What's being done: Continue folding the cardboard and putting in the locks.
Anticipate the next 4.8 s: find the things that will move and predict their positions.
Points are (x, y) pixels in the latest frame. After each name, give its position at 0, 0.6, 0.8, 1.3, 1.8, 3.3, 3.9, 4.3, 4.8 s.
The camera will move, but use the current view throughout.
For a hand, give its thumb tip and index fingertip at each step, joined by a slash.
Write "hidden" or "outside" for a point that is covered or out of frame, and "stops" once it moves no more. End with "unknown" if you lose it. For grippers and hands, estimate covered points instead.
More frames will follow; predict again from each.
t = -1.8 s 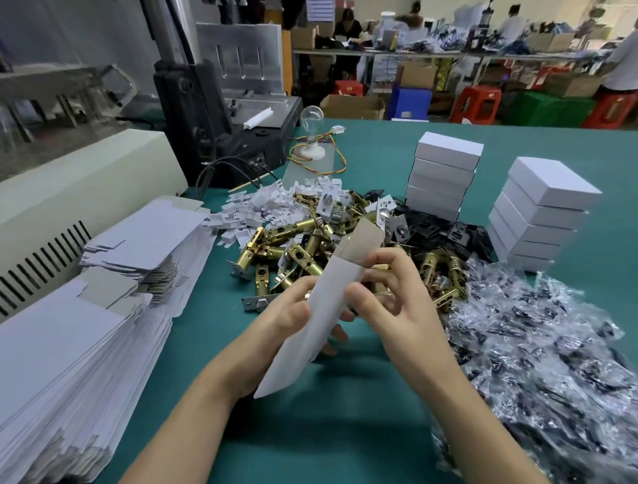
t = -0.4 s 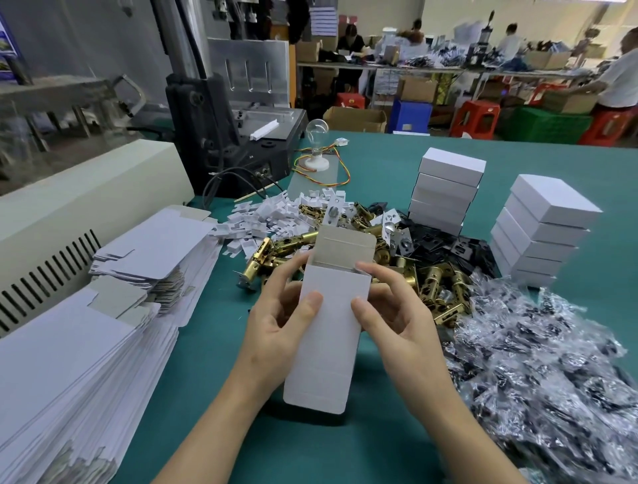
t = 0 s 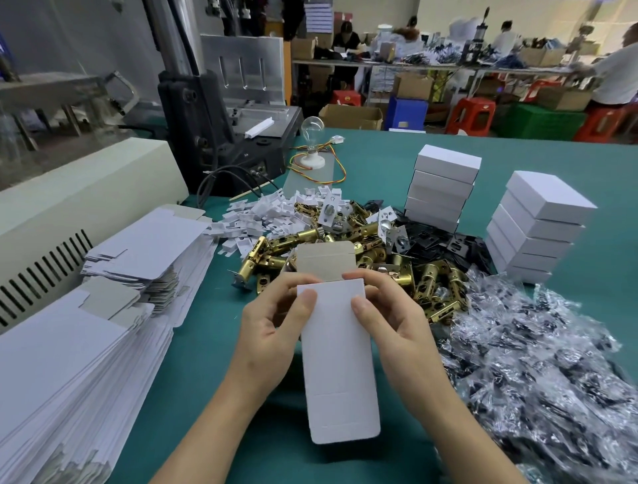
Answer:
white cardboard box: (337, 344) (339, 350) (338, 352) (342, 355) (344, 361) (354, 366) (346, 360) (322, 302) (342, 330)
left hand: (309, 288)/(322, 285) (309, 288)/(303, 250) (311, 289)/(306, 262) (317, 293)/(315, 276) (315, 291)/(323, 298) (326, 300)/(342, 293) (311, 286)/(327, 291) (285, 281)/(304, 309) (339, 338)/(334, 308)
right hand: (355, 297)/(344, 275) (353, 297)/(348, 286) (350, 298)/(357, 272) (353, 300)/(345, 293) (346, 301)/(346, 284) (351, 304)/(341, 288) (359, 293)/(348, 274) (331, 324)/(337, 290) (401, 275)/(385, 261)

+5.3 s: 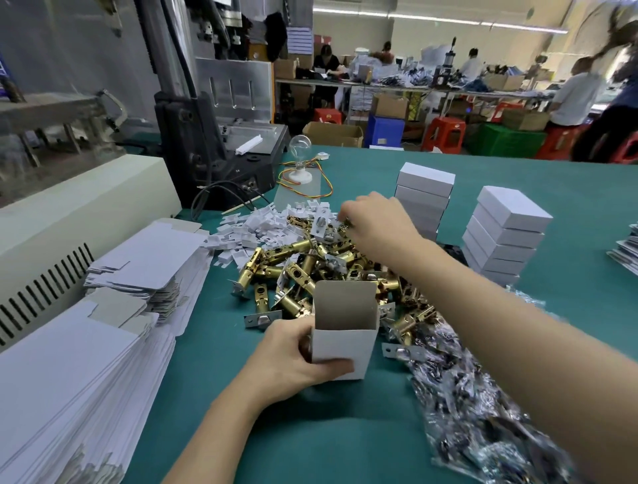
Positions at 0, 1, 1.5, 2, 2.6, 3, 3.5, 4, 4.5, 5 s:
white cardboard box: (344, 339) (337, 326) (334, 325) (334, 325) (340, 330) (347, 332) (343, 326) (328, 314) (337, 325) (336, 319)
brass door latch: hidden (366, 215) (341, 275) hidden hidden hidden hidden hidden hidden hidden
small white plastic piece: hidden hidden hidden hidden hidden hidden (240, 220) (324, 225) hidden hidden
left hand: (352, 364)/(349, 329) (349, 348)/(336, 314) (350, 344)/(335, 312) (346, 348)/(337, 310) (345, 356)/(340, 328) (347, 355)/(341, 328) (345, 351)/(341, 324) (340, 334)/(326, 298) (349, 339)/(331, 305) (346, 340)/(331, 299)
right hand: (356, 220)/(342, 216) (358, 226)/(370, 178) (331, 269)/(344, 242) (342, 290)/(351, 276) (278, 206)/(288, 225) (253, 217)/(226, 224) (250, 203)/(247, 207) (330, 208)/(328, 208) (326, 282)/(319, 288) (414, 205)/(400, 207)

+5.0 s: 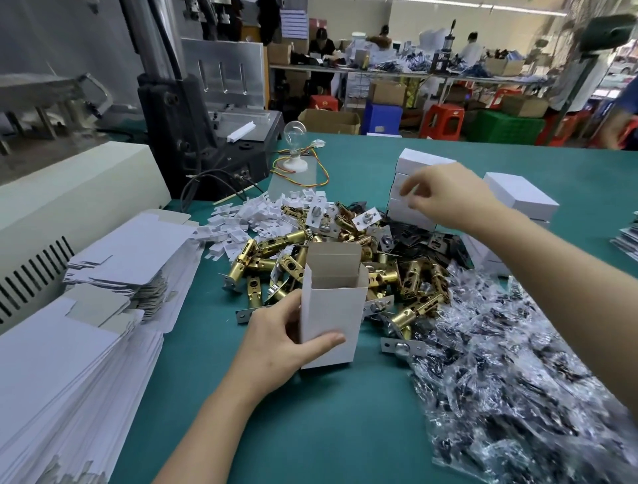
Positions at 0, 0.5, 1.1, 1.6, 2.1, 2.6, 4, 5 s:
white cardboard box: (333, 314) (338, 316) (338, 315) (338, 315) (337, 317) (333, 315) (332, 323) (339, 336)
black metal strike plate: hidden hidden hidden (392, 217) (357, 227) (337, 231) hidden hidden
left hand: (344, 337)/(327, 293) (348, 338)/(335, 293) (347, 337)/(334, 291) (347, 338)/(334, 294) (345, 342)/(333, 300) (342, 336)/(329, 292) (344, 342)/(333, 300) (350, 349)/(331, 321)
right hand: (414, 194)/(400, 196) (398, 257)/(421, 251) (419, 252)/(422, 246) (397, 211)/(384, 210) (372, 216)/(355, 202) (358, 255)/(338, 225) (320, 283)/(312, 296) (376, 257)/(379, 263)

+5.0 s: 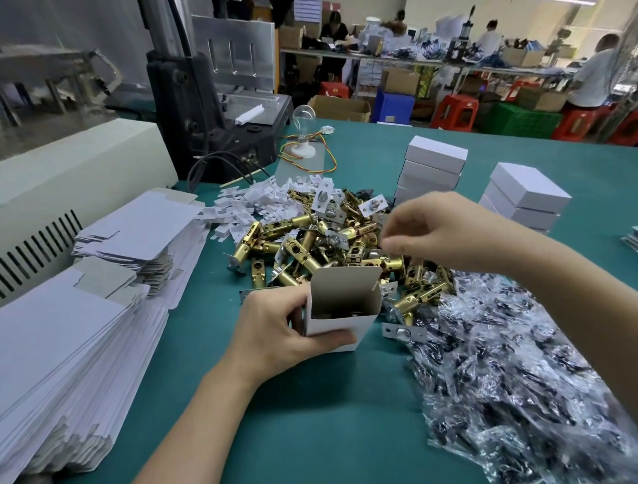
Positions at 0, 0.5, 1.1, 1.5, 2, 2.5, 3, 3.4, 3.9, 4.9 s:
white cardboard box: (341, 317) (338, 313) (333, 307) (329, 300) (328, 305) (333, 302) (338, 307) stops
small clear bag of screws: hidden hidden (444, 243) (339, 220) hidden hidden hidden hidden hidden hidden
left hand: (351, 330)/(334, 303) (350, 323)/(333, 295) (345, 313)/(333, 283) (341, 304)/(318, 276) (327, 286)/(301, 241) (309, 271)/(317, 266) (307, 275)/(321, 250) (300, 288)/(327, 276) (314, 275)/(328, 268) (318, 274)/(331, 268)
right hand: (381, 241)/(384, 248) (429, 315)/(432, 254) (435, 223)/(421, 197) (351, 202)/(349, 181) (323, 263)/(301, 246) (356, 265)/(348, 272) (355, 275)/(361, 268) (366, 283)/(339, 275) (352, 283)/(342, 270) (352, 282)/(342, 271)

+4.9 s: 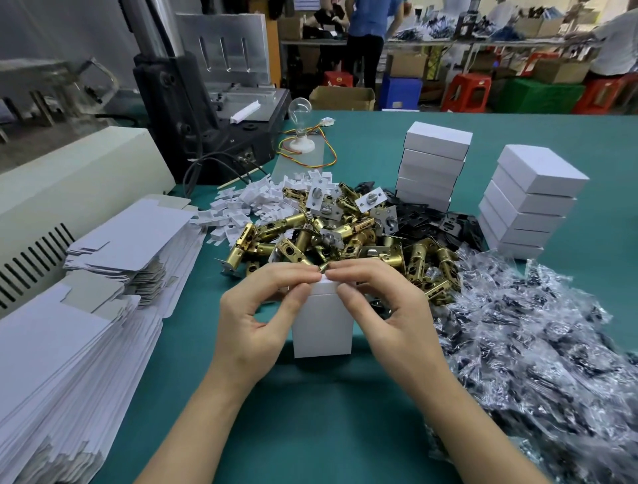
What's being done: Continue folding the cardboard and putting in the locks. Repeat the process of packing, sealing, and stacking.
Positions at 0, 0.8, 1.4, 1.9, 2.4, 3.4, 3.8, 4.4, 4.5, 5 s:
white cardboard box: (323, 319) (321, 314) (375, 206) (537, 145) (535, 144) (550, 150) stops
white cardboard box: (134, 233) (134, 233) (134, 233) (134, 233) (134, 233) (134, 233) (126, 233) (217, 184) (264, 237) (307, 300)
left hand: (304, 280)/(317, 272) (308, 289)/(314, 272) (259, 248)/(283, 243) (285, 270)/(305, 267) (288, 272)/(306, 272) unknown
right hand: (342, 286)/(330, 274) (332, 296)/(335, 265) (365, 239)/(387, 189) (531, 148)/(559, 146) (522, 156)/(561, 142) (175, 256)/(141, 227) (179, 246)/(157, 250) (245, 169)/(249, 140) (292, 198)/(301, 164) (320, 281)/(335, 232)

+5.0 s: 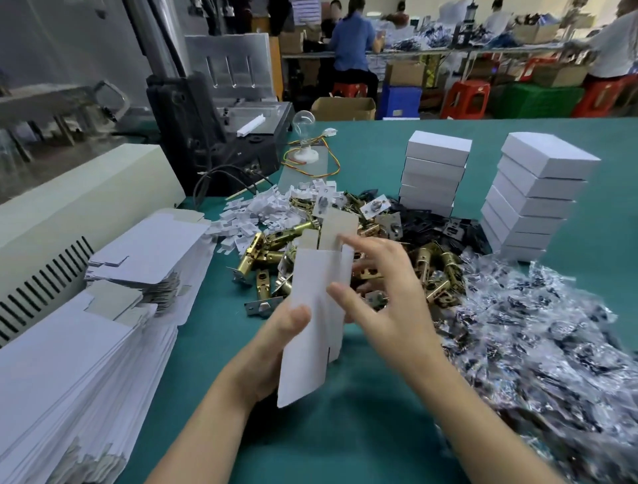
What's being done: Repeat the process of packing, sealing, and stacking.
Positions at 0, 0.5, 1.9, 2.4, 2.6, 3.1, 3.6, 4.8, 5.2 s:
white cardboard box: (317, 304) (332, 309) (332, 313) (343, 339) (344, 341) (345, 341) (347, 355) (348, 358) (354, 345)
left hand: (320, 303)/(344, 287) (338, 316)/(344, 274) (309, 284)/(304, 241) (315, 283)/(317, 287) (315, 282)/(314, 287) (312, 285)/(320, 265) (319, 284)/(327, 276) (317, 293)/(317, 300) (326, 293)/(328, 280)
right hand: (329, 286)/(342, 238) (341, 285)/(371, 272) (345, 280)/(351, 247) (360, 267)/(338, 276) (356, 269)/(336, 282) (353, 273)/(353, 276) (346, 279)/(348, 270) (333, 296)/(329, 280) (354, 280)/(353, 278)

